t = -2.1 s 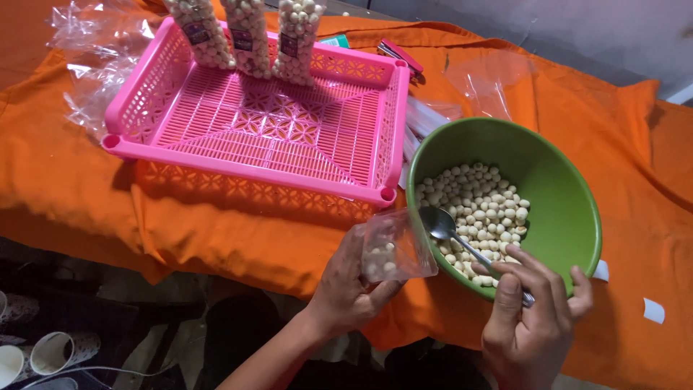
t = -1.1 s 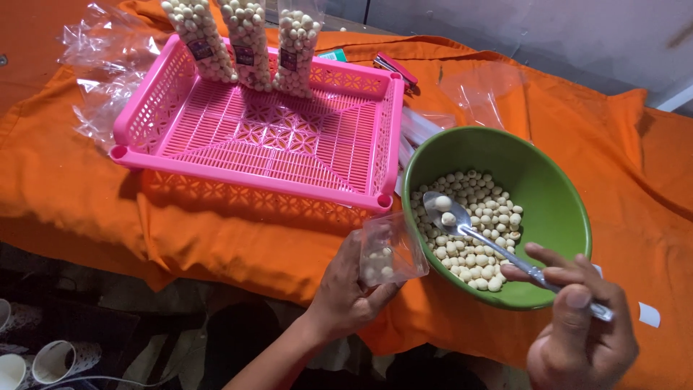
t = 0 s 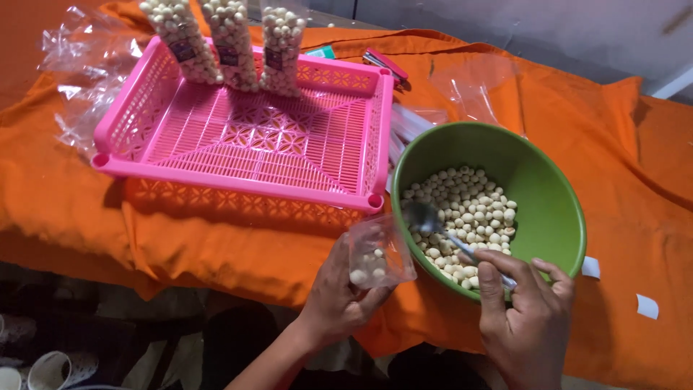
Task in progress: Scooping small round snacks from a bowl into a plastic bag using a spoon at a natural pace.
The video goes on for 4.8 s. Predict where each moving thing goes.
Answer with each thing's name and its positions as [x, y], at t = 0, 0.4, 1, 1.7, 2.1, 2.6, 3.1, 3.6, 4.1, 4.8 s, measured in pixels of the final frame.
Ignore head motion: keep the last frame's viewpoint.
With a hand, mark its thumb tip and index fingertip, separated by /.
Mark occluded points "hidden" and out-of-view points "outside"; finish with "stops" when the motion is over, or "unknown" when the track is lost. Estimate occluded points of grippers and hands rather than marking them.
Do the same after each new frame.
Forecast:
metal spoon: [455, 242] [456, 250] [463, 264] [477, 258] [474, 264] [471, 261] [479, 267] [490, 261] [502, 232] [465, 254]
left hand: [395, 279]/[377, 237] [396, 279]/[381, 234] [395, 276]/[377, 233] [395, 276]/[380, 237] [396, 277]/[379, 236] [395, 276]/[378, 235] [396, 274]/[381, 235] [393, 278]/[373, 228] [392, 278]/[369, 225] [402, 279]/[338, 227]
right hand: [484, 266]/[480, 254] [494, 278]/[486, 266] [501, 285]/[486, 281] [527, 288]/[507, 280] [528, 287]/[506, 285] [527, 287]/[507, 288] [546, 290]/[520, 290] [588, 335]/[557, 305] [555, 287]/[541, 265] [516, 272]/[496, 269]

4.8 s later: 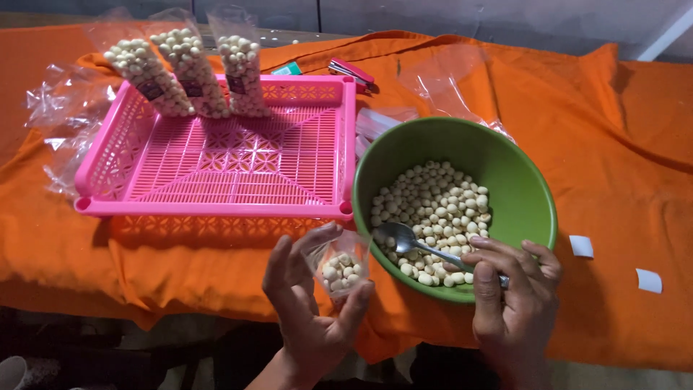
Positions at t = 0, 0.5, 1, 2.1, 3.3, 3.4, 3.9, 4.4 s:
metal spoon: [435, 251] [442, 259] [455, 248] [444, 233] [441, 258] [442, 255] [460, 256] [404, 254]
left hand: [364, 284]/[288, 241] [369, 300]/[277, 240] [343, 291]/[279, 239] [350, 302]/[286, 240] [377, 297]/[327, 236] [377, 289]/[326, 238] [358, 283]/[320, 235] [359, 285]/[308, 242]
right hand: [485, 263]/[468, 263] [502, 267]/[479, 271] [537, 260]/[510, 259] [500, 261]/[489, 249] [512, 275]/[486, 277] [518, 275]/[491, 276] [587, 313]/[542, 282] [490, 350]/[469, 318]

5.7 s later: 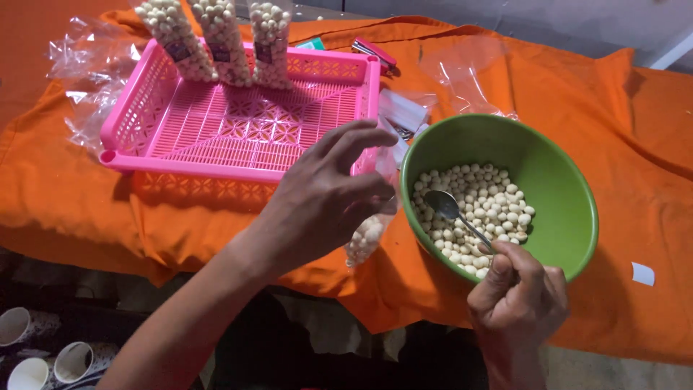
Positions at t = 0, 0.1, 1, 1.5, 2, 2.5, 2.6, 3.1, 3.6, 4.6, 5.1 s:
metal spoon: [466, 222] [469, 229] [466, 217] [530, 195] [549, 173] [487, 212] [504, 208] [480, 179] [508, 184] [513, 223] [467, 181]
clear plastic bag partly filled with snacks: [370, 222] [384, 214] [414, 231] [406, 219] [410, 218] [414, 207] [405, 209] [398, 222] [402, 211] stops
left hand: [391, 207]/[382, 201] [403, 193]/[398, 184] [434, 224]/[425, 210] [427, 250]/[405, 216] [416, 227]/[409, 227] [419, 240]/[412, 220] [408, 245]/[376, 216] [388, 197]/[360, 223] [412, 248]/[388, 216] [410, 238]/[386, 212] [396, 215]/[382, 224]
right hand: [503, 257]/[503, 244] [507, 263]/[505, 250] [514, 224]/[505, 222] [563, 201]/[583, 210] [578, 178]/[601, 194] [514, 218]/[519, 208] [542, 212]/[549, 207] [529, 186]/[503, 177] [575, 198]/[550, 174] [536, 233]/[539, 219] [487, 179]/[484, 170]

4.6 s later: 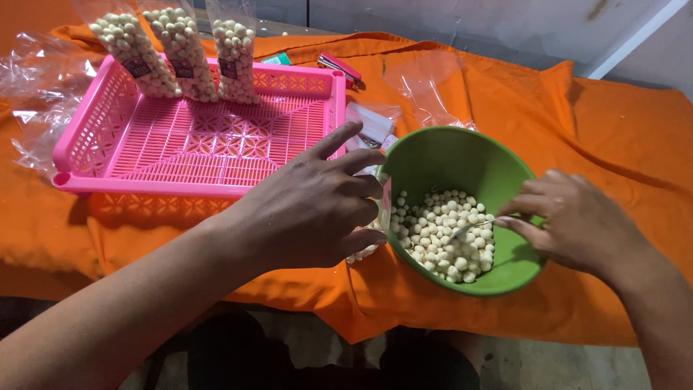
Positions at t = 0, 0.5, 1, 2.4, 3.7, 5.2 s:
metal spoon: [479, 223] [435, 186] [437, 188] [442, 185] [457, 169] [439, 177]
clear plastic bag partly filled with snacks: [378, 220] [374, 222] [376, 218] [364, 221] [372, 220] [371, 223]
left hand: [383, 244]/[360, 220] [368, 222]/[356, 231] [376, 241]/[368, 226] [354, 267]/[324, 204] [371, 258]/[344, 197] [374, 259]/[347, 196]
right hand: [499, 232]/[501, 219] [453, 183]/[450, 175] [447, 186]/[457, 179] [452, 185]/[464, 181] [453, 166]/[493, 160] [439, 170]/[465, 171]

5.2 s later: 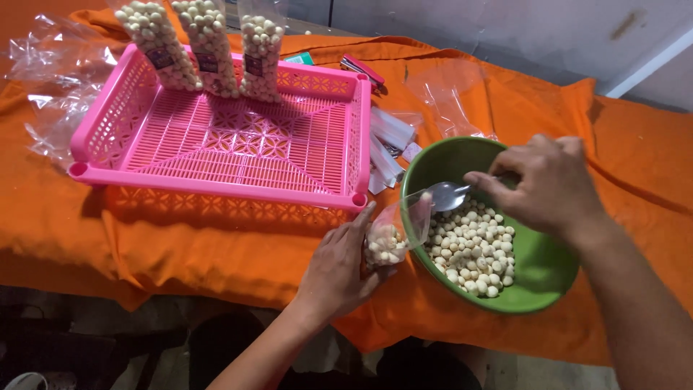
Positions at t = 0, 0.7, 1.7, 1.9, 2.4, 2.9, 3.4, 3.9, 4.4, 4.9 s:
metal spoon: [466, 190] [499, 141] [449, 201] [449, 199] [491, 176] [473, 169] [487, 178] [445, 205] [452, 199] [443, 213]
right hand: [468, 183]/[493, 185] [502, 129]/[554, 134] [456, 193]/[470, 186] [459, 190]/[472, 190] [497, 168]/[532, 170] [471, 160]/[527, 155] [491, 174]/[534, 172] [452, 199]/[470, 189] [456, 195]/[476, 189] [445, 208]/[465, 195]

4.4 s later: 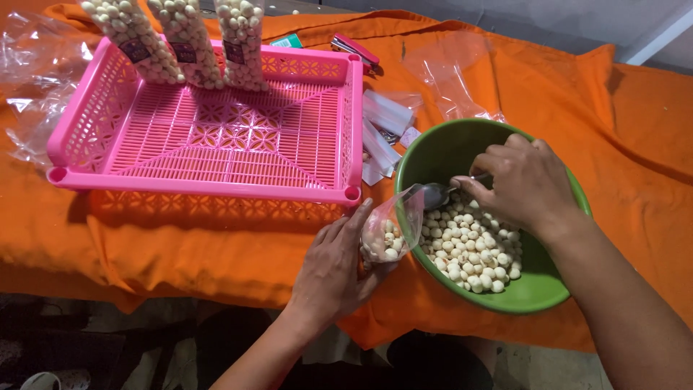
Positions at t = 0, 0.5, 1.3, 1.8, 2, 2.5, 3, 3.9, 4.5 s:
metal spoon: [453, 187] [443, 202] [457, 189] [463, 186] [487, 175] [477, 167] [500, 157] [448, 192] [473, 188]
right hand: [457, 183]/[479, 175] [445, 198]/[467, 183] [458, 184]/[489, 180] [465, 182]/[490, 179] [491, 175]/[521, 170] [474, 153]/[533, 148] [504, 153]/[556, 147] [453, 187]/[468, 180] [477, 185]/[501, 185]

